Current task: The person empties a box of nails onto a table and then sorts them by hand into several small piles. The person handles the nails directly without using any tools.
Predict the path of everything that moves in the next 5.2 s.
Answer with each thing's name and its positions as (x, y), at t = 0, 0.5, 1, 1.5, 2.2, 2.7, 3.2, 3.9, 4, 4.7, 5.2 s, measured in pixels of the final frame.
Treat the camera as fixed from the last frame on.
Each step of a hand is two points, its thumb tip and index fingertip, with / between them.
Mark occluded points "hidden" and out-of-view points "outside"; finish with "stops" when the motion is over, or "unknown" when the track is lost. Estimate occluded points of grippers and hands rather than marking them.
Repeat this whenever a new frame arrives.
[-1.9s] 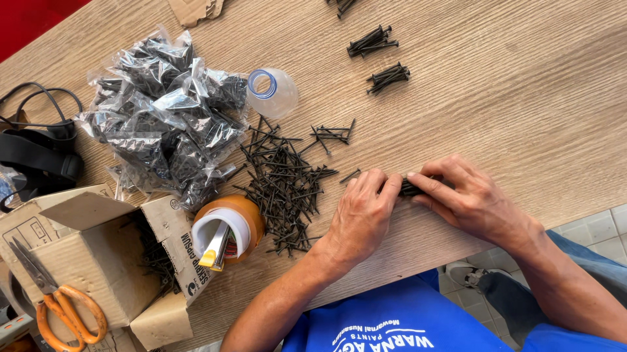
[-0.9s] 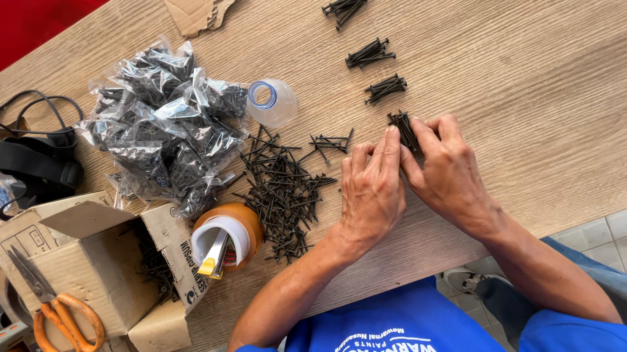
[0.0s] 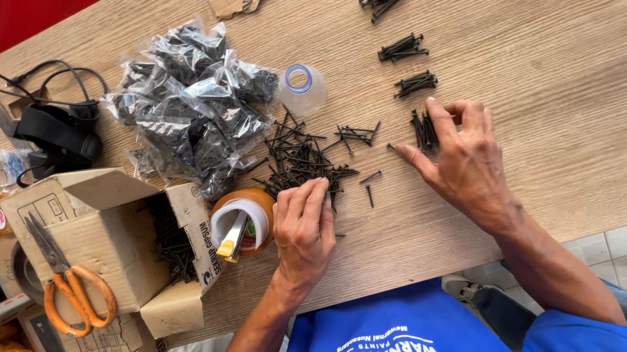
bundle of black nails: hidden hidden hidden hidden hidden (382, 216) (386, 218) (380, 222) (379, 221) (381, 226) (385, 231)
left hand: (324, 198)/(325, 180) (333, 200)/(334, 184) (336, 199)/(334, 184) (332, 191)/(330, 176) (335, 179)/(330, 161) (379, 221)/(373, 205) (383, 226)/(382, 219) (371, 227)/(379, 220) (371, 227)/(378, 222) (381, 232)/(376, 214) (368, 229)/(376, 226)
right hand: (399, 148)/(430, 98) (416, 126)/(434, 93) (412, 126)/(436, 92) (341, 146)/(344, 128) (359, 150)/(345, 133) (393, 215)/(381, 208) (404, 218)/(394, 215) (379, 178)/(358, 174) (369, 179)/(356, 177) (404, 220)/(384, 213) (348, 190)/(353, 180)

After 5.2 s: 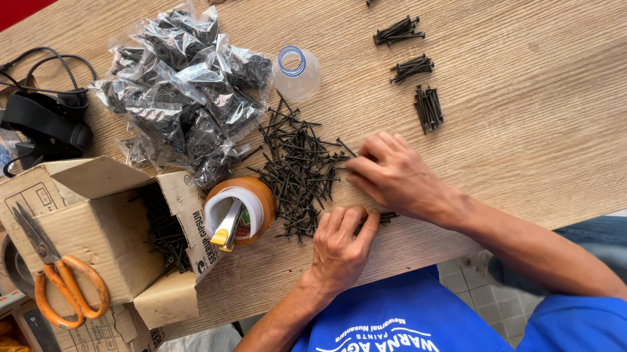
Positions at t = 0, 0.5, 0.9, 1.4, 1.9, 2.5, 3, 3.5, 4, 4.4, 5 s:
single black nail: hidden hidden hidden hidden (365, 129) (362, 91) (360, 58) (323, 66) stops
single black nail: hidden hidden hidden hidden hidden (335, 100) (331, 104) (351, 109) stops
single black nail: hidden hidden hidden hidden hidden hidden hidden hidden (364, 173) (360, 120) (360, 117)
left hand: (367, 215)/(375, 212) (379, 219)/(373, 210) (376, 219)/(374, 215) (373, 216)/(380, 211) (369, 216)/(379, 212) (369, 214)/(379, 211) (366, 213)/(378, 212) (367, 216)/(378, 212) (373, 221)/(382, 213) (371, 220)/(380, 216) (367, 220)/(379, 216)
right hand: (346, 176)/(352, 166) (394, 181)/(382, 179) (393, 210)/(392, 202) (390, 182)/(394, 179) (363, 150)/(361, 139) (332, 115)/(339, 114) (342, 106)/(330, 89) (383, 161)/(372, 153) (375, 184)/(379, 178) (365, 128)/(370, 126) (367, 170)/(367, 167)

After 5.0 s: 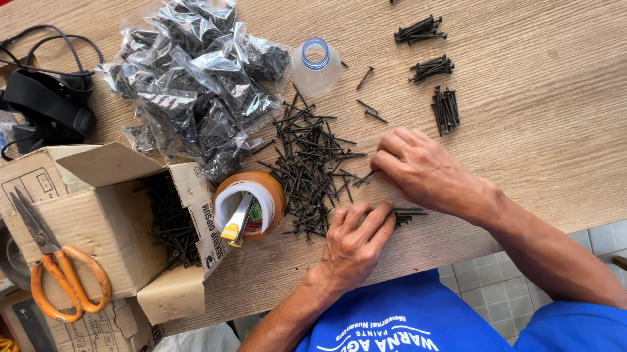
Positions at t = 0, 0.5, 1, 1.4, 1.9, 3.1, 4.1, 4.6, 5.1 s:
bundle of black nails: (402, 215) (402, 218) (403, 220) (403, 214) (404, 219) (405, 218) (467, 156) (463, 159) (462, 159)
single black nail: (364, 78) (348, 72) stops
left hand: (380, 220)/(392, 216) (385, 222)/(394, 216) (389, 225)/(397, 222) (386, 226)/(395, 223) (385, 225)/(397, 223) (396, 226)/(404, 224) (442, 161)/(459, 149) (448, 165)/(454, 154) (403, 196)/(395, 179)
right hand: (380, 170)/(380, 167) (414, 202)/(418, 183) (417, 211)/(412, 180) (419, 201)/(412, 190) (369, 165)/(371, 163) (413, 219)/(413, 206) (471, 165)/(467, 146) (466, 168)/(459, 147) (422, 182)/(420, 161)

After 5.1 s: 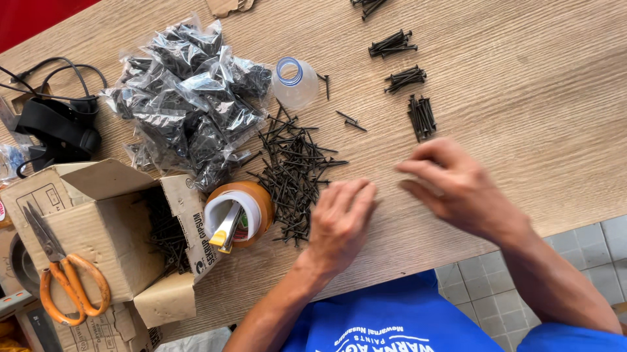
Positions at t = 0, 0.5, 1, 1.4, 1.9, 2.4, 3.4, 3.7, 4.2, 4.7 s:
small bunch of black nails: hidden (341, 181) (381, 200) (388, 201) (388, 199) (387, 203) (376, 196) stops
single black nail: hidden hidden hidden hidden hidden hidden (365, 233) (366, 231) (362, 166) (351, 133)
left hand: (381, 201)/(373, 185) (328, 213)/(319, 201) (350, 221)/(351, 215) (371, 226)/(366, 216) (365, 226)/(371, 221) (347, 226)/(351, 226) (319, 243)/(322, 238) (318, 239)/(327, 235) (317, 239)/(326, 240) (341, 235)/(344, 240)
right hand: (400, 187)/(397, 168) (341, 187)/(337, 182) (386, 210)/(379, 197) (396, 208)/(389, 195) (387, 231)/(388, 195) (386, 210)/(383, 192) (376, 236)/(369, 228) (375, 232)/(380, 230) (373, 163)/(389, 169) (363, 182)/(368, 183)

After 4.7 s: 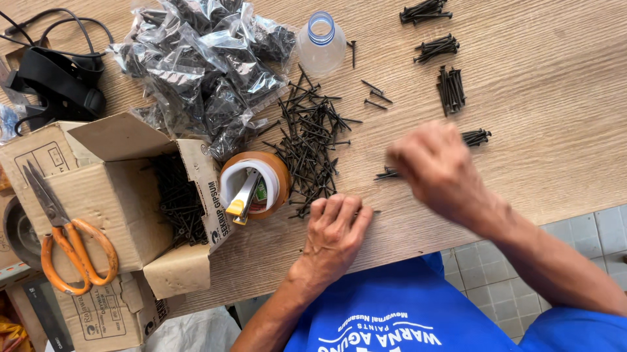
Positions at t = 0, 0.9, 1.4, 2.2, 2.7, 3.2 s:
small bunch of black nails: hidden (388, 197) (388, 198) (376, 208) (385, 212) (396, 197)
left hand: (363, 209)/(366, 215) (344, 216)/(344, 213) (349, 219)/(347, 210) (370, 230)/(371, 212) (363, 218)/(359, 200) (368, 195)/(373, 183)
right hand: (388, 156)/(392, 157) (402, 202)/(400, 198) (402, 205)/(400, 199) (383, 214)/(376, 196) (380, 239)/(398, 195) (398, 200)/(393, 191)

